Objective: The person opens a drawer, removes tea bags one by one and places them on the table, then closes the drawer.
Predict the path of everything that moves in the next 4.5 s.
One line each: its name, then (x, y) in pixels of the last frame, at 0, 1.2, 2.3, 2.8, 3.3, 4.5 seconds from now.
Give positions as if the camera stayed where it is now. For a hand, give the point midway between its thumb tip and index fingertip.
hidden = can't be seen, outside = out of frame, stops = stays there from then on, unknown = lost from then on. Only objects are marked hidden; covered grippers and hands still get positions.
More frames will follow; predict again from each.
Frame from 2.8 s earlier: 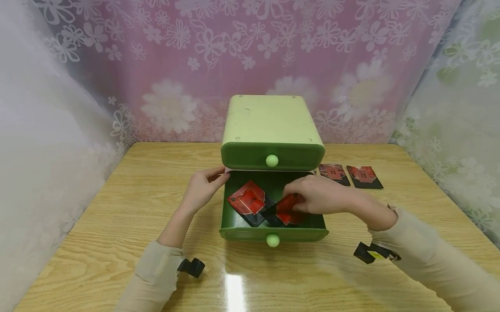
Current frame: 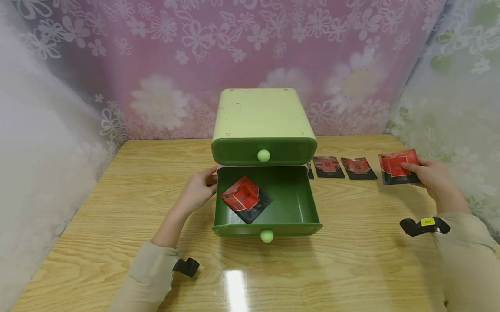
red and black tea bag: (399, 167) hidden (388, 170) hidden hidden (387, 170)

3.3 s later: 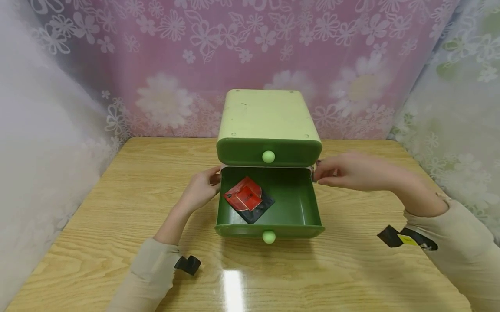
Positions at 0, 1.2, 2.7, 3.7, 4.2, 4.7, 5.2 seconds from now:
red and black tea bag: (248, 199) (243, 204) (266, 205) (348, 173) (330, 199) (324, 202) (323, 200)
right hand: (322, 184) (249, 199) (277, 195) (357, 160) (332, 187) (319, 189) (319, 189)

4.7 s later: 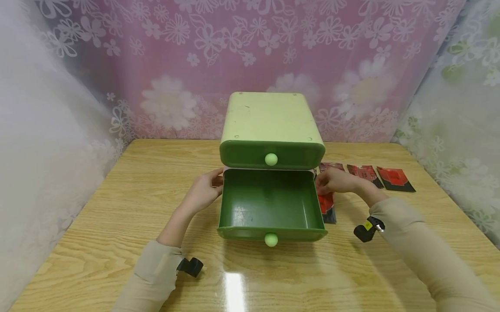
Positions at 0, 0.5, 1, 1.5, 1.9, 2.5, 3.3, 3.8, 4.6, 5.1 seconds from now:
green drawer with round knob: (271, 211) (271, 211) (271, 211) (271, 211) (271, 211) (271, 211) (271, 211) (273, 205) (271, 197) (270, 190)
right hand: (322, 192) (322, 192) (320, 189) (326, 177) (333, 179) (288, 236) (270, 245) (271, 228) (272, 208) (270, 198)

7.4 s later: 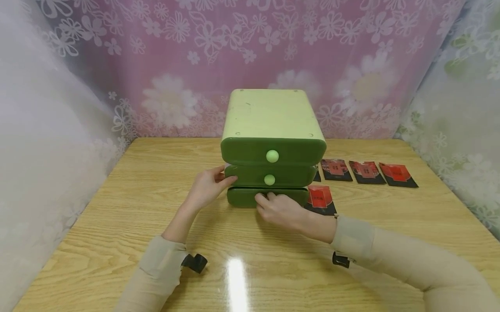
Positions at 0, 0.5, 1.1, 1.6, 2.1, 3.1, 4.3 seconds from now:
green drawer with round knob: (268, 198) (269, 205) (272, 218) (272, 222) (272, 228) stops
beige and black tea bag: hidden hidden (281, 218) (281, 218) (281, 218) (281, 218) (280, 229)
right hand: (268, 204) (270, 215) (274, 236) (274, 247) (272, 262) (284, 214) (282, 220)

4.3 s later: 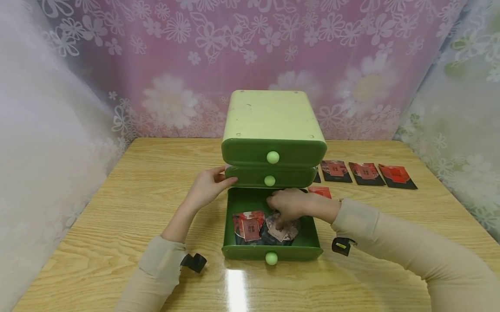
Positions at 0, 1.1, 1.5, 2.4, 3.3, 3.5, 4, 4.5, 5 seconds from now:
beige and black tea bag: (280, 230) (282, 222) (300, 210) (363, 201) (354, 202) (354, 201) (349, 202) stops
right hand: (282, 221) (288, 209) (304, 192) (356, 188) (342, 191) (342, 192) (342, 187) (331, 199) (307, 218)

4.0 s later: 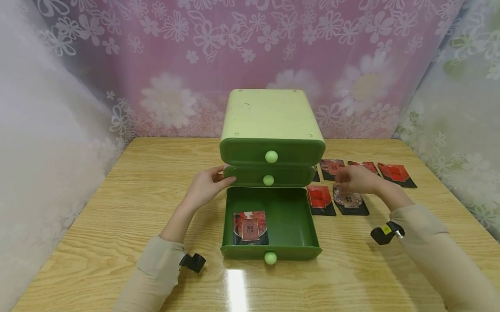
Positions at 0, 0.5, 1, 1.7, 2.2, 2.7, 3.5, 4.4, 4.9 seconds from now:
red patterned tea bag: (250, 228) (250, 228) (250, 228) (250, 228) (249, 229) (252, 230) (271, 214) (311, 201) (338, 197)
right hand: (341, 186) (330, 198) (306, 218) (261, 223) (250, 224) (250, 223) (274, 201) (317, 187) (347, 183)

